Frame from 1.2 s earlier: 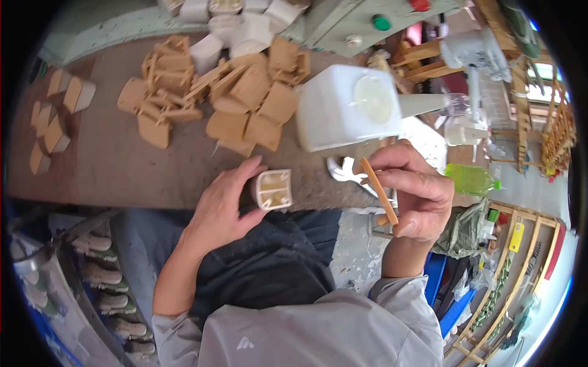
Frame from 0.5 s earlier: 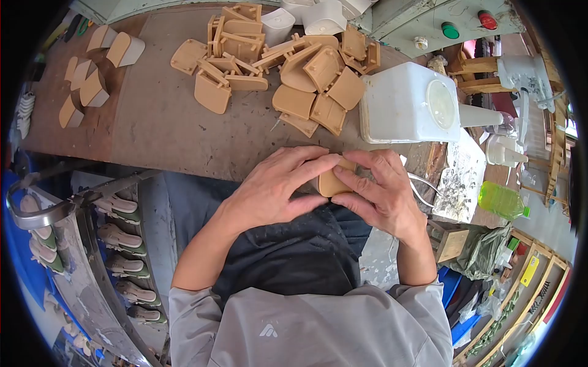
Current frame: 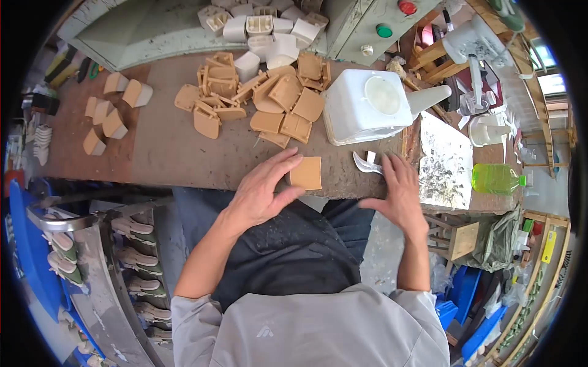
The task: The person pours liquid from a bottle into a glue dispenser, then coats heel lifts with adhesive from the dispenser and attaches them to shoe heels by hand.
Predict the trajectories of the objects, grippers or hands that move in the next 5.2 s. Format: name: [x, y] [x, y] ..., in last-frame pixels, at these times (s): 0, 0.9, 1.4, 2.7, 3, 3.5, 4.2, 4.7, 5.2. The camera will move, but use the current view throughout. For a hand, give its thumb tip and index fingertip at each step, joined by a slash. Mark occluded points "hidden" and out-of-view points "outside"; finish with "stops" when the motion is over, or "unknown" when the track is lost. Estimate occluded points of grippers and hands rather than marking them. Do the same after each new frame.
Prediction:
cream block shoe heel: [291, 174] [289, 174] [352, 262] [338, 322] [326, 301] [345, 308] [311, 317] [335, 325] [341, 331]
tan heel lift: [307, 172] [306, 167] [366, 268] [343, 335] [324, 318] [356, 320] [316, 338] [337, 344] [353, 344]
metal pincer pliers: [379, 169] [320, 191] [394, 172] stops
left hand: [300, 190]/[299, 156] [303, 192]/[281, 143] [341, 275]/[368, 234] [325, 328]/[317, 300] [318, 330]/[301, 251] [335, 309]/[352, 307] [318, 332]/[305, 312] [332, 339]/[331, 314] [345, 347]/[332, 327]
right hand: [365, 198]/[379, 156] [340, 216]/[336, 183] [375, 259]/[380, 197] [336, 344]/[352, 313] [326, 325]/[356, 298] [346, 328]/[354, 283] [330, 337]/[321, 286] [375, 358]/[382, 338] [343, 323]/[369, 285]

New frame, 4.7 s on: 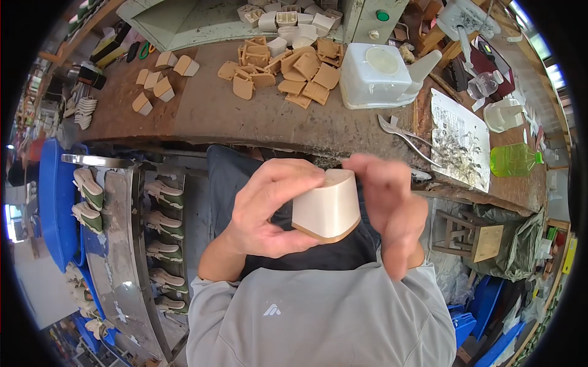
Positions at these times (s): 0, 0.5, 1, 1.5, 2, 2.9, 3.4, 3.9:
cream block shoe heel: [326, 206] [328, 200] [327, 213] [330, 215] [308, 202] [303, 194] [315, 195] [309, 187]
tan heel lift: [328, 236] [343, 229] [355, 210] [357, 213] [332, 215] [326, 203] [335, 205] [338, 198]
left hand: [325, 240]/[318, 176] [338, 245]/[315, 175] [337, 250]/[291, 186] [340, 253]/[306, 181] [321, 199]/[318, 173] [315, 187]/[310, 170] [330, 189]/[314, 181] [321, 175]/[317, 172]
right hand: [374, 276]/[372, 210] [339, 228]/[360, 170] [347, 218]/[360, 168] [352, 224]/[364, 172] [328, 228]/[346, 184] [325, 215]/[332, 168] [327, 214]/[333, 170] [337, 212]/[335, 164]

